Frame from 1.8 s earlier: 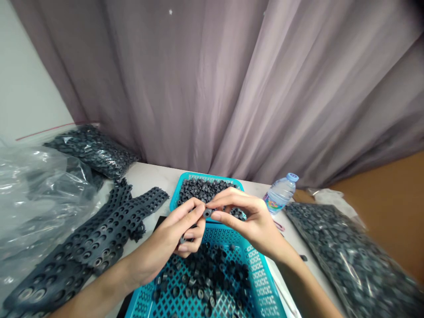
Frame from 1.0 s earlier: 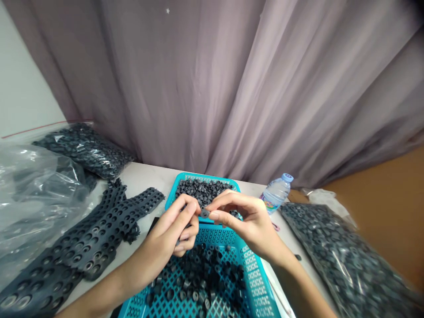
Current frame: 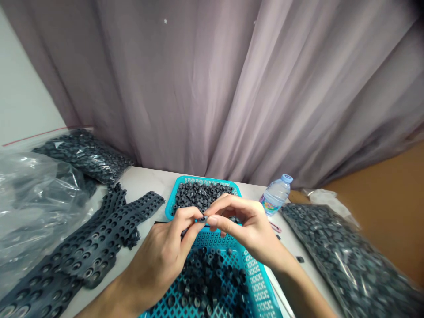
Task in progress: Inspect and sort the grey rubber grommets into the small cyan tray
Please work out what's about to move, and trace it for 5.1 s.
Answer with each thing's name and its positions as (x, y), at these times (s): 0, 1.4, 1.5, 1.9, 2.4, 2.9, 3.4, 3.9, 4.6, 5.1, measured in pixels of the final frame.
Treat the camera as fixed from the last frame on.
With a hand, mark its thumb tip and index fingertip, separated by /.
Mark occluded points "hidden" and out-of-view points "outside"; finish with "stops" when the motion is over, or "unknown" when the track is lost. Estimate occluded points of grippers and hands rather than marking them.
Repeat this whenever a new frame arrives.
pink-handled thread snips: (275, 228) (261, 222) (258, 222) (256, 225) (266, 214) (296, 256) (299, 258) (301, 261) (300, 261) (305, 258)
handful of grey rubber grommets: (185, 232) (190, 242) (188, 243) hidden hidden hidden hidden hidden hidden hidden
grey rubber grommet: (203, 219) (210, 229) (209, 231) (215, 238) (241, 250) (269, 248) (280, 252) (283, 256) stops
left hand: (199, 223)/(203, 219) (210, 228)/(206, 238) (211, 229)/(205, 239) (215, 239)/(212, 247) (237, 250)/(233, 254) (269, 248)/(264, 250) (277, 252)/(273, 259) (280, 258)/(277, 266) (280, 259)/(276, 268) (283, 263)/(279, 268)
right hand: (207, 222)/(206, 218) (256, 221)/(257, 215) (255, 222)/(256, 216) (258, 231)/(259, 226) (263, 213)/(264, 217) (288, 257)/(276, 252) (300, 268)/(287, 246) (304, 273)/(290, 247) (304, 274)/(289, 247) (313, 267)/(294, 246)

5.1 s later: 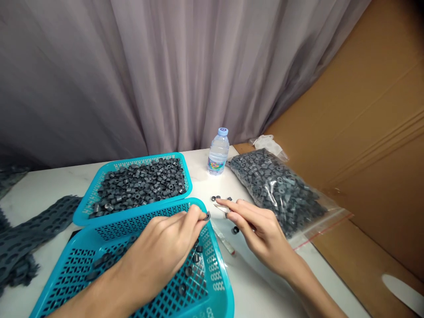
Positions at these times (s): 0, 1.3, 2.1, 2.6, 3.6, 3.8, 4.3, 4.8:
pink-handled thread snips: (225, 209) (223, 232) (215, 240) (210, 186) (196, 192) (189, 195) (144, 214) (144, 214)
handful of grey rubber grommets: hidden hidden hidden (99, 254) (93, 245) (86, 244) (69, 243) (38, 232)
grey rubber grommet: (207, 216) (203, 242) (195, 242) hidden hidden hidden hidden hidden
left hand: (203, 224)/(202, 229) (203, 243)/(200, 254) (149, 215)/(153, 237) (116, 198)/(135, 234) (97, 191)/(117, 213) (79, 187)/(117, 215) (78, 186)/(103, 217) (82, 215)/(98, 217)
right hand: (231, 215)/(217, 201) (205, 241)/(207, 242) (196, 249)/(197, 244) (211, 190)/(212, 185) (196, 181)/(202, 184) (114, 197)/(125, 198) (80, 207)/(89, 213) (71, 219)/(61, 212)

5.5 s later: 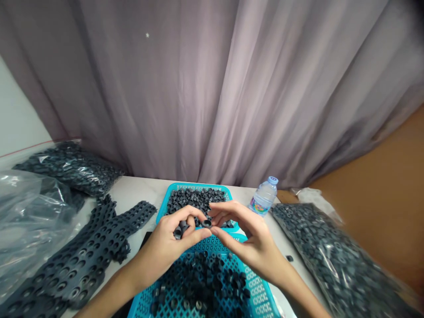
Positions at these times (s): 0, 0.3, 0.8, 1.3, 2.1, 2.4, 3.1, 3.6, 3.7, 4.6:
handful of grey rubber grommets: (182, 230) (182, 232) (182, 230) (183, 232) (181, 231) (184, 236) (192, 242) (186, 240) (186, 239) (183, 237)
grey rubber grommet: (207, 223) (208, 224) (211, 229) (210, 233) (210, 231) hidden hidden hidden hidden hidden
left hand: (208, 227)/(203, 224) (205, 230)/(203, 224) (208, 230)/(208, 229) (208, 233)/(206, 232) (206, 229)/(207, 231) (190, 201)/(203, 225) (201, 213)/(205, 223) (202, 215)/(205, 226) (203, 216)/(205, 226) (204, 218)/(201, 223)
right hand: (216, 230)/(212, 207) (215, 229)/(210, 214) (216, 240)/(208, 229) (216, 242)/(208, 234) (216, 240)/(210, 234) (214, 239)/(205, 231) (199, 238)/(198, 233) (202, 232)/(201, 226) (203, 232)/(202, 226) (211, 229)/(205, 216)

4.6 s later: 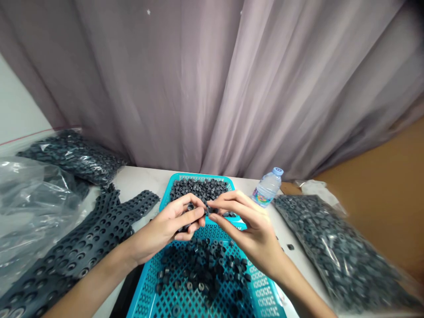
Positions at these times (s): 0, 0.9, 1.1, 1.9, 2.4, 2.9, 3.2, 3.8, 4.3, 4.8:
handful of grey rubber grommets: (186, 225) (183, 224) (184, 224) (181, 218) (187, 224) (186, 222) (186, 223) (183, 227) (182, 226) (186, 229)
grey rubber grommet: hidden hidden hidden hidden (205, 216) (206, 210) (208, 211) (212, 212) (213, 219) hidden
left hand: (207, 207)/(204, 212) (205, 206)/(205, 210) (206, 206)/(205, 212) (199, 201)/(195, 209) (210, 207)/(203, 217) (202, 204)/(204, 214) (205, 206)/(202, 217) (206, 209)/(200, 217) (205, 207)/(198, 215) (208, 212)/(209, 219)
right hand: (215, 217)/(208, 205) (210, 218)/(204, 203) (211, 215)/(203, 202) (213, 208)/(210, 225) (205, 218)/(202, 213) (208, 216)/(207, 212) (213, 212)/(210, 213) (217, 214)/(212, 214) (219, 219)/(213, 224) (209, 227)/(205, 212)

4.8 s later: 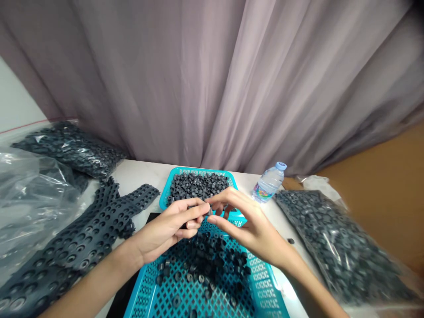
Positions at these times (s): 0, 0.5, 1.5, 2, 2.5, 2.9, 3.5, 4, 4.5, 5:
handful of grey rubber grommets: (186, 223) (187, 219) (187, 218) (187, 214) (188, 222) (189, 216) (190, 218) (188, 222) (188, 222) hidden
left hand: (210, 206)/(210, 213) (206, 201)/(207, 212) (205, 198)/(208, 213) (212, 211)/(208, 219) (209, 201)/(206, 222) (203, 193)/(208, 214) (206, 197)/(204, 218) (208, 201)/(208, 218) (210, 202)/(208, 220) (211, 205)/(205, 220)
right hand: (210, 222)/(206, 207) (214, 212)/(208, 207) (213, 211)/(215, 218) (216, 204)/(217, 220) (212, 220)/(212, 212) (211, 214)/(207, 210) (208, 208)/(208, 214) (212, 204)/(210, 210) (212, 203)/(209, 210) (216, 206)/(216, 208)

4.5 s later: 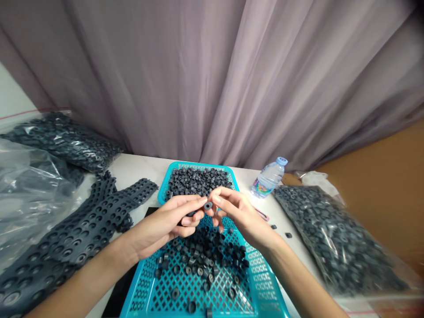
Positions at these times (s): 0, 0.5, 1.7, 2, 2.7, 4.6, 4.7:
handful of grey rubber grommets: (187, 217) hidden (184, 206) (188, 213) (189, 221) stops
left hand: (210, 197)/(208, 215) (211, 200)/(205, 214) (197, 185)/(209, 194) (200, 196)/(206, 207) (204, 199)/(208, 217) (205, 190)/(210, 216) (205, 188)/(209, 215)
right hand: (212, 197)/(209, 205) (216, 201)/(216, 203) (211, 226)/(208, 214) (206, 208)/(201, 208) (212, 203)/(213, 209) (203, 211)/(205, 217) (206, 207)/(207, 212)

